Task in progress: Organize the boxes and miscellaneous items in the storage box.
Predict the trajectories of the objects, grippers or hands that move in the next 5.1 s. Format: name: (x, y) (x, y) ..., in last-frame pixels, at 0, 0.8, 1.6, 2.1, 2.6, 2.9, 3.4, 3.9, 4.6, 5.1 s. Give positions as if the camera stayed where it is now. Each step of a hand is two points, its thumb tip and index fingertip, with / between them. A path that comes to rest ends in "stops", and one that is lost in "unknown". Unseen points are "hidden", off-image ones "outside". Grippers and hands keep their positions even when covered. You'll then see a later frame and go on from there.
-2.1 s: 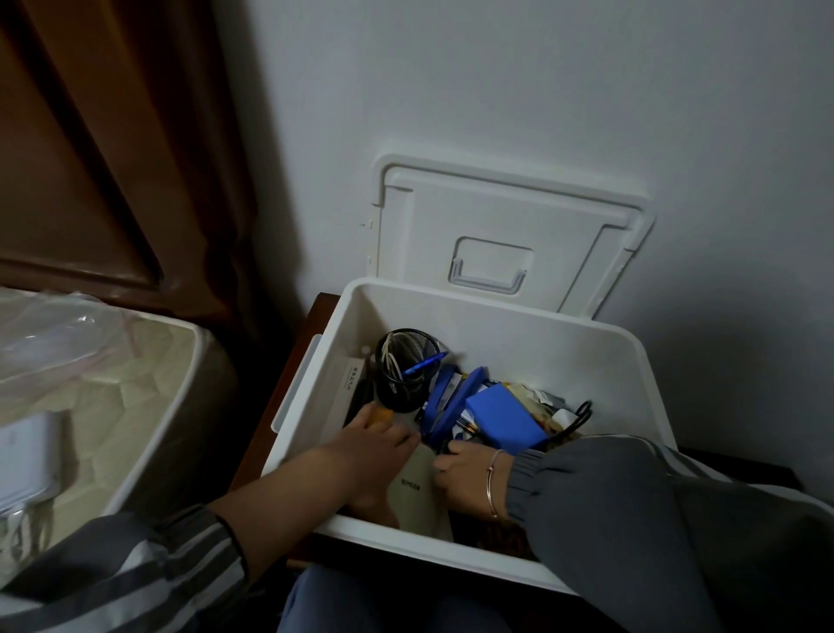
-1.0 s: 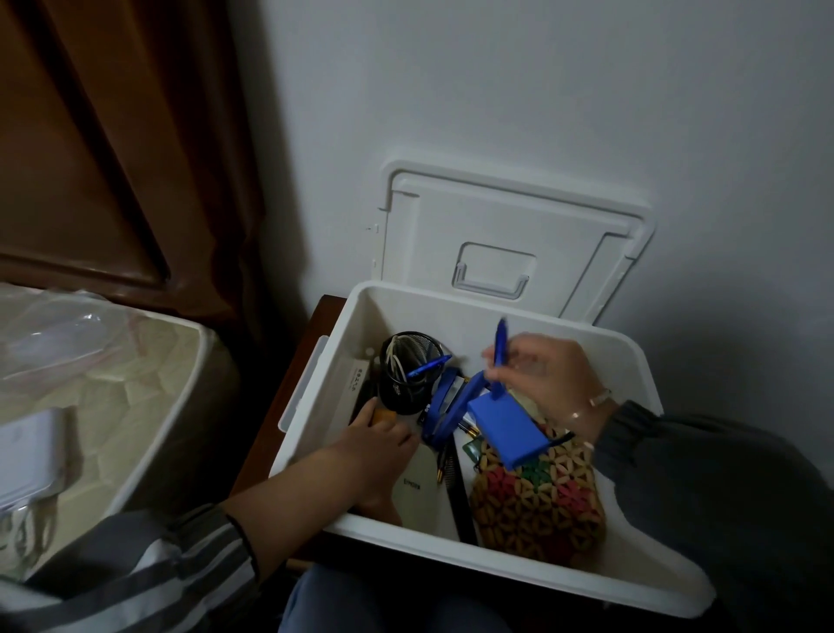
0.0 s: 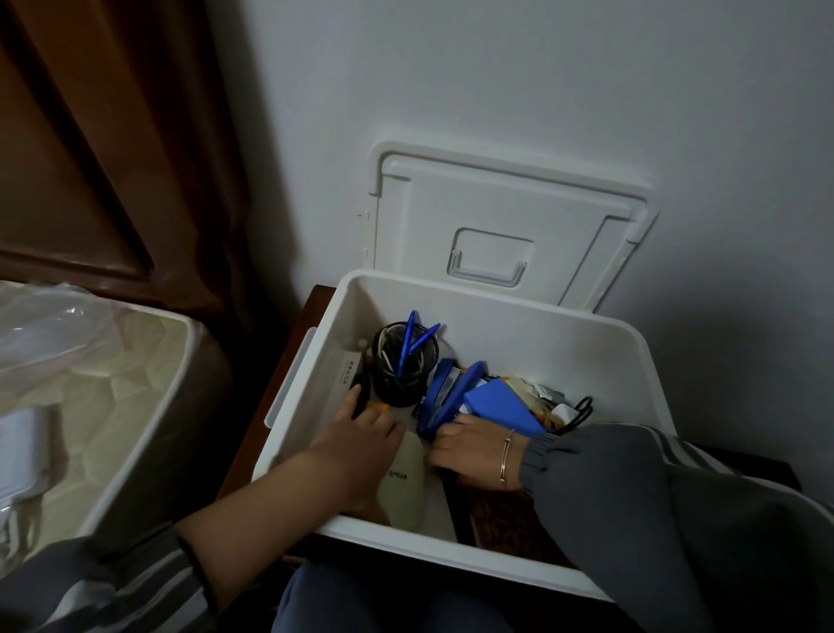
black comb: (457, 512) (467, 511) (483, 473) (486, 405) (500, 389) (499, 386) (471, 375) (456, 380) (443, 385) (431, 516)
blue stapler: (450, 395) (450, 395) (450, 395) (450, 395) (450, 395) (450, 395) (444, 413) (420, 390) (345, 331) (358, 337)
pale Epson case: (403, 480) (411, 488) (420, 492) stops
left hand: (392, 509)/(408, 409) (399, 521)/(421, 423) (415, 479)/(423, 438) (422, 411)/(414, 414) (449, 427)/(422, 401) (452, 414)/(438, 414) (429, 429)/(422, 410) (451, 413)/(450, 395) (376, 343)/(366, 328) (386, 353)/(372, 327)
right hand: (457, 467)/(438, 460) (508, 461)/(505, 461) (510, 422)/(494, 423) (529, 405)/(530, 387) (541, 378)/(537, 374) (531, 378)/(531, 372) (484, 405)/(469, 378) (472, 378)/(462, 359) (448, 417)/(449, 376) (448, 501)/(428, 492)

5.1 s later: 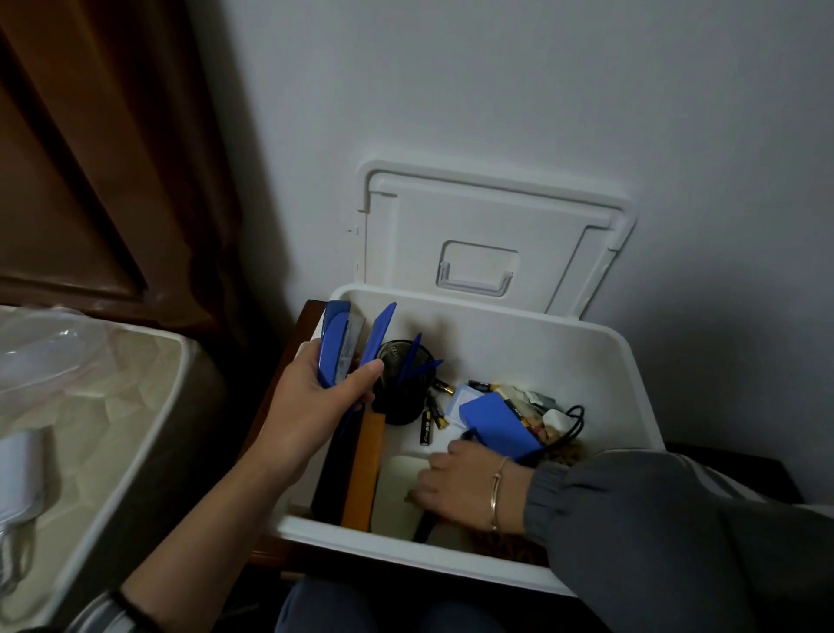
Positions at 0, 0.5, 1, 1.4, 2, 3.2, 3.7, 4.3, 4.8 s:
black comb: (426, 525) (470, 495) stops
blue stapler: (349, 350) (350, 349) (370, 358) (369, 356) (369, 358) (395, 400) (409, 425) (436, 386) (443, 375)
small white eraser: hidden hidden hidden hidden hidden hidden (440, 383) (527, 361) (543, 376)
black and gold battery: (426, 427) (438, 402) (449, 380) (457, 364) hidden (519, 384) stops
left hand: (375, 364)/(362, 340) (374, 363)/(360, 340) (390, 380)/(372, 349) (390, 377)/(370, 347) (391, 377)/(367, 348) (382, 415)/(372, 403) (401, 439)/(390, 428) (420, 415)/(414, 393) (458, 398)/(447, 392)
right hand: (443, 510)/(423, 501) (414, 437)/(430, 374) (418, 400)/(423, 378) (452, 370)/(450, 369) (448, 416)/(455, 385) (412, 392)/(406, 358) (448, 395)/(434, 375) (523, 377)/(515, 353) (554, 384)/(540, 360)

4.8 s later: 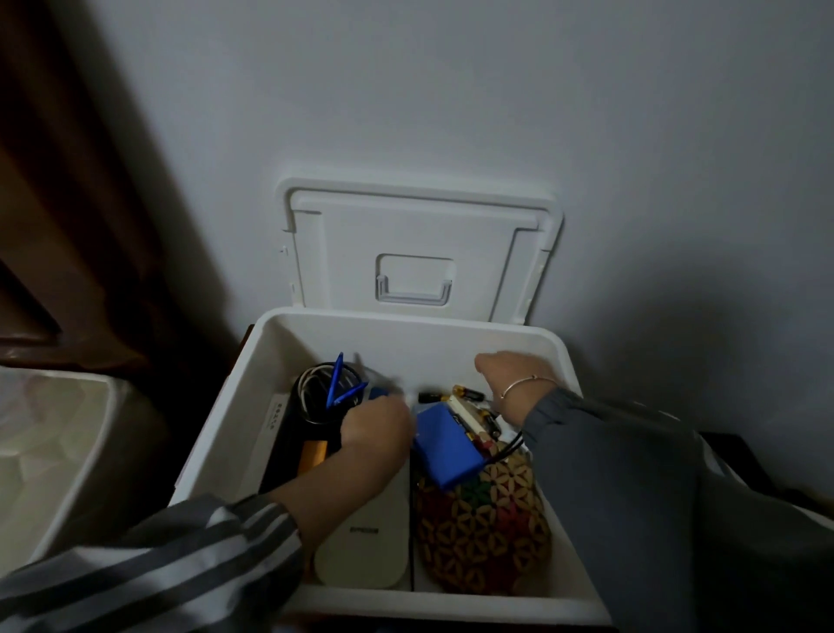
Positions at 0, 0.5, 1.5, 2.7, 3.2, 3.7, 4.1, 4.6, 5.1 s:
blue stapler: (378, 395) (371, 425) (371, 425) (371, 425) (371, 425) (371, 425) (371, 425) (376, 406) (371, 435)
blue battery pack with black cables: (448, 445) (456, 442) (350, 345) (344, 477) (502, 531) (488, 534) stops
cream remote control: (469, 418) (469, 418) (469, 418) (462, 386) (517, 378) (490, 353) (498, 346) (442, 386) (401, 439)
small white eraser: (482, 386) (500, 398) hidden hidden hidden hidden hidden hidden hidden
small white and blue box: (414, 424) (414, 424) (414, 424) (414, 424) (414, 424) (411, 413) (443, 414) (437, 429) (437, 429)
left hand: (403, 415)/(392, 409) (466, 486)/(435, 398) (382, 372)/(326, 303) (354, 536)/(340, 423) (529, 571)/(475, 488) (428, 431)/(396, 424) (444, 428)/(447, 421) (354, 449)/(383, 426) (348, 420)/(375, 407)
right hand: (498, 391)/(483, 367) (508, 370)/(499, 354) (467, 407)/(483, 410) (468, 400)/(478, 367) (501, 367)/(508, 350) (482, 347)/(488, 337) (490, 341)/(497, 330) (440, 396)/(448, 378) (432, 435)/(414, 433)

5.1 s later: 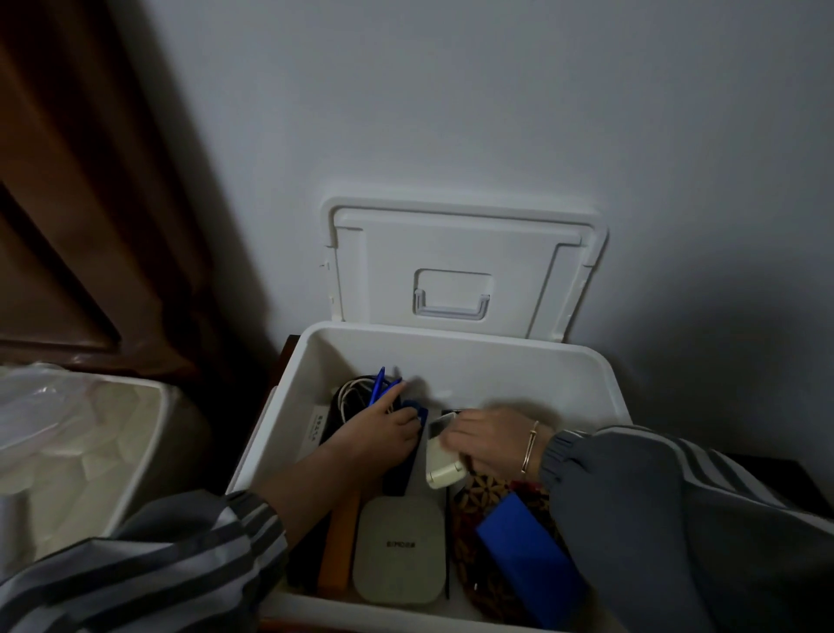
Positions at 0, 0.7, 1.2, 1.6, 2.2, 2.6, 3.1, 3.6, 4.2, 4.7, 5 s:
blue battery pack with black cables: (530, 559) (530, 559) (530, 559) (530, 559) (530, 559) (530, 559) (542, 566) (460, 451) (390, 336) (363, 310) (349, 298)
cream remote control: (444, 458) (431, 456) (432, 427) (431, 438) (430, 449) stops
black and gold battery: (466, 466) (466, 466) (466, 466) (466, 466) (455, 471) (491, 453) (575, 412) (617, 414) (372, 588) stops
white charger plug: (543, 442) (543, 442) (543, 442) (543, 442) (543, 442) (543, 442) (543, 442) (543, 442) (543, 442) (466, 462) (405, 477)
left hand: (385, 434)/(412, 420) (412, 451)/(432, 418) (426, 474)/(456, 441) (421, 476)/(452, 437) (393, 543)/(394, 531) (410, 534)/(413, 515) (515, 588)/(533, 502) (463, 500)/(447, 450) (382, 340)/(393, 339) (350, 309)/(372, 316) (330, 297)/(364, 304)
right hand: (470, 452)/(452, 450) (472, 436)/(437, 416) (481, 433)/(452, 412) (483, 436)/(485, 420) (450, 480)/(458, 461) (461, 451)/(466, 446) (554, 394)/(561, 392) (558, 383)/(569, 383) (467, 461)/(468, 453) (532, 428)/(535, 417) (407, 483)/(413, 470)

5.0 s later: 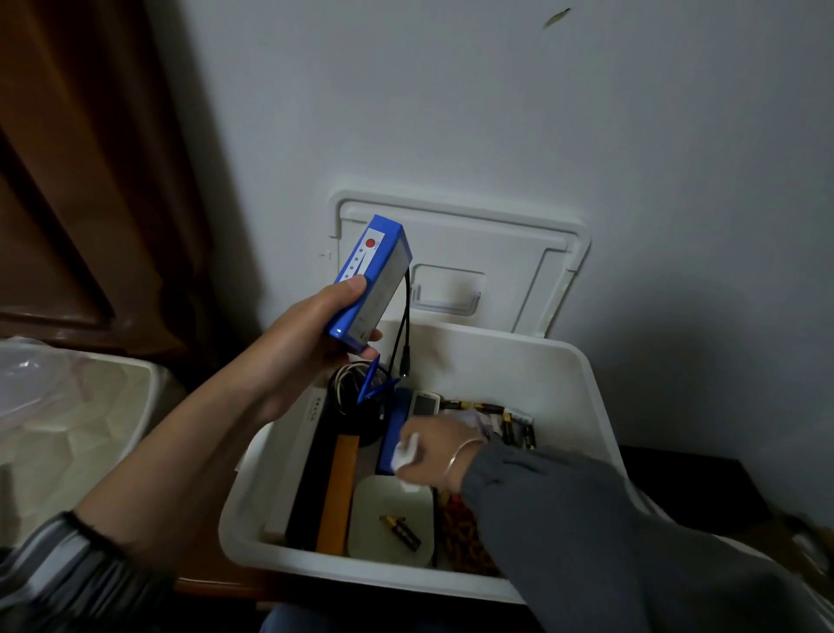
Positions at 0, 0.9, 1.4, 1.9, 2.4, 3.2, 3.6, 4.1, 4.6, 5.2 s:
blue battery pack with black cables: (370, 283) (375, 316) (373, 323) (350, 308) (403, 331) (655, 352) (693, 343) (678, 344) (666, 352) (620, 350)
white charger plug: (405, 453) (367, 486) (367, 486) (367, 486) (367, 486) hidden hidden hidden hidden hidden
small silvery packet: hidden hidden (497, 412) (427, 406) (383, 469) hidden hidden hidden hidden hidden
small green bottle: hidden hidden hidden hidden (507, 449) (507, 449) (507, 449) (504, 441) (503, 432) (411, 450)
left hand: (358, 280)/(381, 289) (370, 314)/(391, 321) (362, 321)/(382, 323) (335, 308)/(360, 312) (409, 327)/(415, 342) (486, 402)/(485, 400) (508, 440)/(497, 421) (491, 433)/(494, 422) (492, 423)/(497, 411) (415, 472)/(401, 474)
right hand: (402, 462)/(407, 450) (458, 426)/(509, 407) (484, 422)/(496, 423) (412, 414)/(422, 401) (465, 341)/(439, 372) (673, 335)/(668, 329) (714, 333)/(710, 326) (700, 333)/(692, 321) (688, 340)/(680, 329) (636, 336)/(627, 321)

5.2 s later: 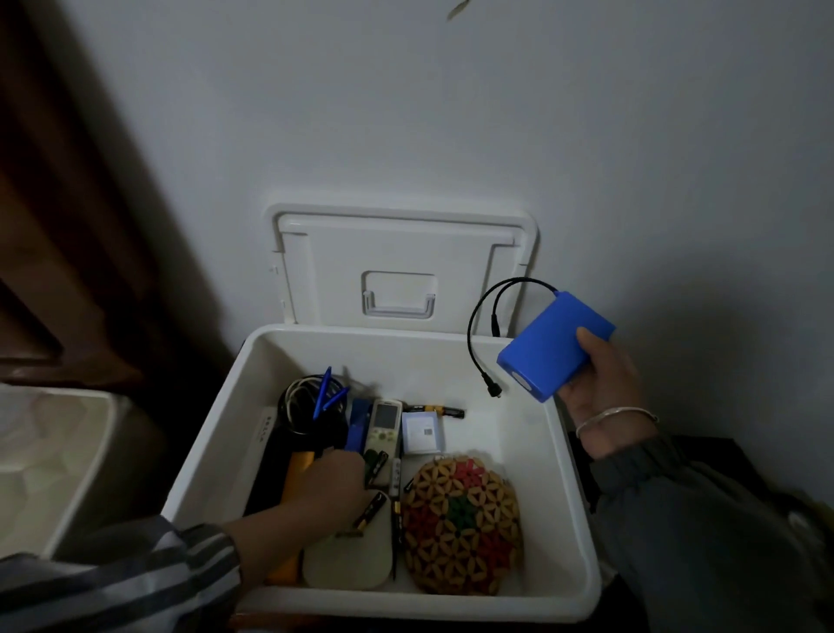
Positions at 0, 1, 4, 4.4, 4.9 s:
blue battery pack with black cables: (556, 346) (490, 343) (411, 397) (460, 393) (495, 410)
small white eraser: hidden hidden hidden (528, 381) (532, 364)
left hand: (372, 485)/(355, 489) (494, 353)/(468, 347) (413, 388)/(391, 377) (467, 409)/(449, 393) (501, 433)/(478, 406)
right hand: (573, 330)/(568, 315) (504, 323)/(487, 316) (499, 451)/(500, 444) (543, 380)/(536, 370) (545, 369)/(538, 363)

